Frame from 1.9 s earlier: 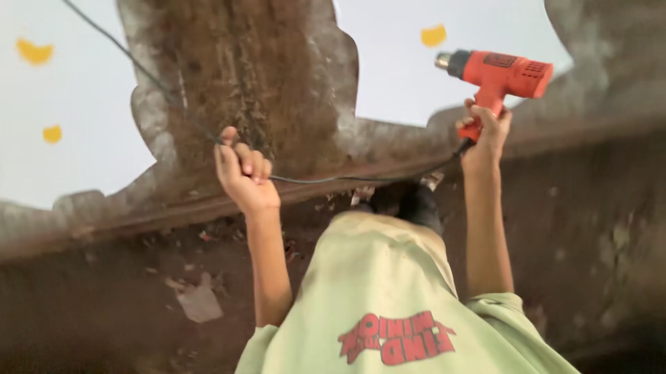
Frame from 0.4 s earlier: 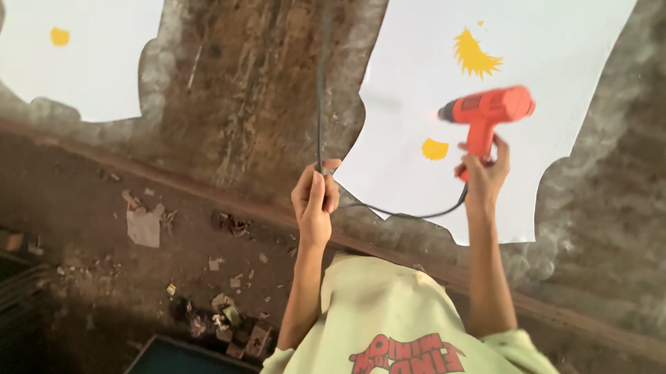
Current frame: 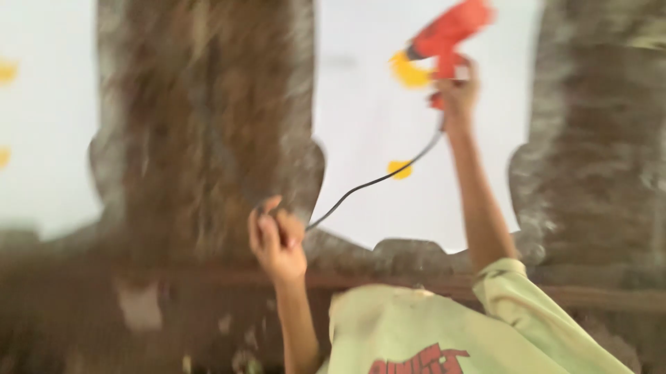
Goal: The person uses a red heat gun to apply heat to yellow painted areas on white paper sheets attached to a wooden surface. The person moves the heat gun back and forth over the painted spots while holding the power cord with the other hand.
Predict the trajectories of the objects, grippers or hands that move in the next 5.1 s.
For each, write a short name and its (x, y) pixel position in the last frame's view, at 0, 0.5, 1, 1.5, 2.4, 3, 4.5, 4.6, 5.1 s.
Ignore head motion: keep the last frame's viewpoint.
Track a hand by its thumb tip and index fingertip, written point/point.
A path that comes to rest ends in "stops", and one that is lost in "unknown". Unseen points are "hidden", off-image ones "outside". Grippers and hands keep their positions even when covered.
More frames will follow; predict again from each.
red heat gun: (447, 39) (452, 71) (436, 55) (448, 20) (628, 275) outside outside outside outside
black power cord: (302, 229) (273, 203) (283, 198) (295, 203) (464, 278) outside outside outside outside
left hand: (262, 219)/(277, 202) (265, 200)/(281, 187) (278, 200)/(294, 187) (292, 206)/(309, 194) (465, 285)/(474, 272) outside outside outside outside
right hand: (438, 74)/(453, 54) (444, 120)/(460, 90) (440, 105)/(448, 71) (442, 71)/(457, 35) (598, 315)/(603, 288) outside outside outside outside

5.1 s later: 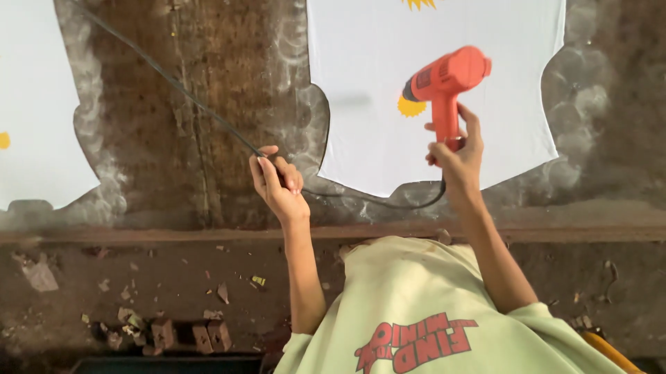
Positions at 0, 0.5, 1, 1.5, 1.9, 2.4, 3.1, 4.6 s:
red heat gun: (445, 83) outside outside outside outside outside (605, 230) outside
black power cord: (262, 157) (276, 127) (304, 111) (320, 106) (327, 111) (315, 127) (439, 183) outside
left hand: (259, 158)/(275, 153) (271, 128)/(288, 125) (301, 111)/(319, 110) (319, 108)/(336, 110) (325, 114)/(342, 113) (313, 125)/(329, 125) (440, 187)/(450, 189) outside
right hand: (436, 145)/(455, 105) (459, 27)/outside (457, 3)/outside outside (460, 20)/outside (456, 28)/outside (571, 277)/(580, 246) outside

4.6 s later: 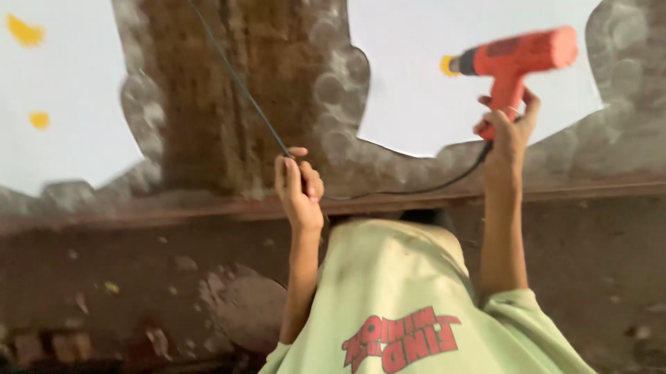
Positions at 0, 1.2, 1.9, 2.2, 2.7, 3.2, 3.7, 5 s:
red heat gun: (510, 62) (510, 33) outside outside outside outside (497, 67) outside
black power cord: (290, 158) (358, 121) (347, 76) (339, 71) (343, 71) (344, 69) (359, 94) outside
left hand: (286, 157)/(303, 154) (357, 122)/(374, 119) (344, 74)/(363, 76) (336, 70)/(355, 77) (339, 71)/(359, 75) (342, 69)/(360, 71) (356, 94)/(375, 100) outside
right hand: (490, 116)/(517, 86) (503, 91)/(521, 51) outside unknown

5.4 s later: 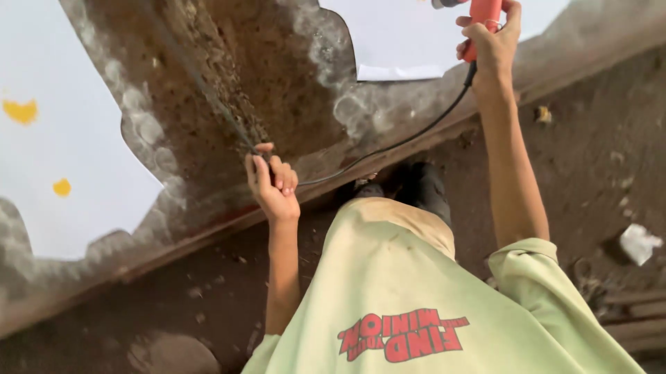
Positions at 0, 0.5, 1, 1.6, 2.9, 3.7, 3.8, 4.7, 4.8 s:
red heat gun: (482, 12) outside outside outside outside outside outside outside outside
black power cord: (256, 154) (342, 109) (325, 82) (286, 38) (310, 58) (293, 54) (296, 57) outside outside
left hand: (252, 158)/(269, 150) (339, 111)/(352, 97) (323, 86)/(335, 73) (283, 40)/(297, 32) (281, 33)/(287, 49) (270, 31)/(282, 47) (273, 31)/(284, 46) outside outside
right hand: (469, 32)/(490, 3) outside outside outside outside outside outside outside outside

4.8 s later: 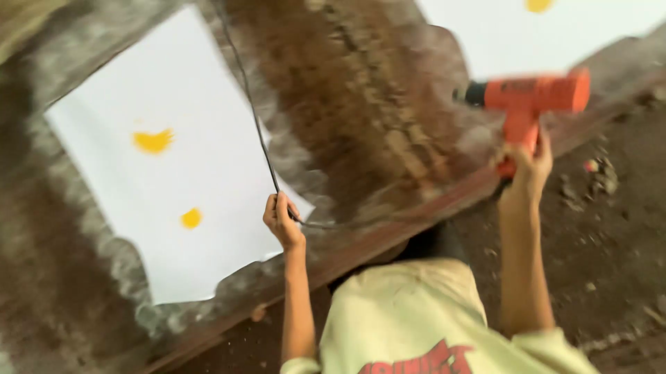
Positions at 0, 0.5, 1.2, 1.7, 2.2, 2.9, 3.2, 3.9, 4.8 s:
red heat gun: (523, 102) outside outside outside outside outside outside outside outside
black power cord: (279, 193) (412, 159) (478, 162) (489, 111) (461, 72) (458, 79) (467, 83) (467, 83) outside
left hand: (279, 194)/(287, 209) (401, 145)/(411, 161) (462, 141)/(472, 155) (475, 95)/(488, 111) (439, 56)/(453, 67) (435, 65)/(448, 71) (442, 68)/(456, 75) (450, 70)/(464, 77) outside
right hand: (507, 144)/(525, 115) (600, 1)/outside (601, 1)/outside outside outside outside outside outside outside

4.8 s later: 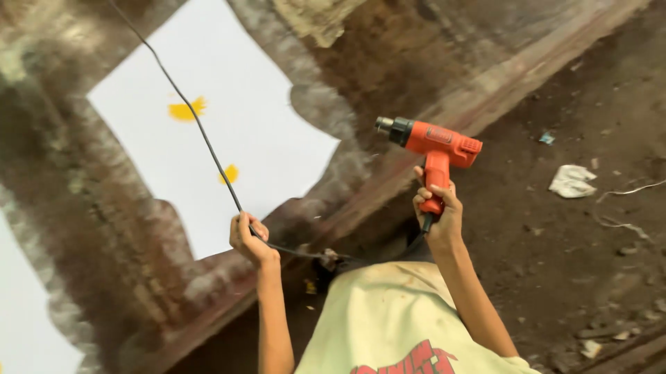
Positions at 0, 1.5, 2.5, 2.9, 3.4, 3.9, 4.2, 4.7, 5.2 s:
red heat gun: (434, 148) outside outside outside outside outside outside outside outside
black power cord: (248, 224) outside outside outside outside outside outside outside outside
left hand: (240, 213)/(250, 223) outside outside outside outside outside outside outside outside
right hand: (435, 186)/(439, 170) outside outside outside outside unknown

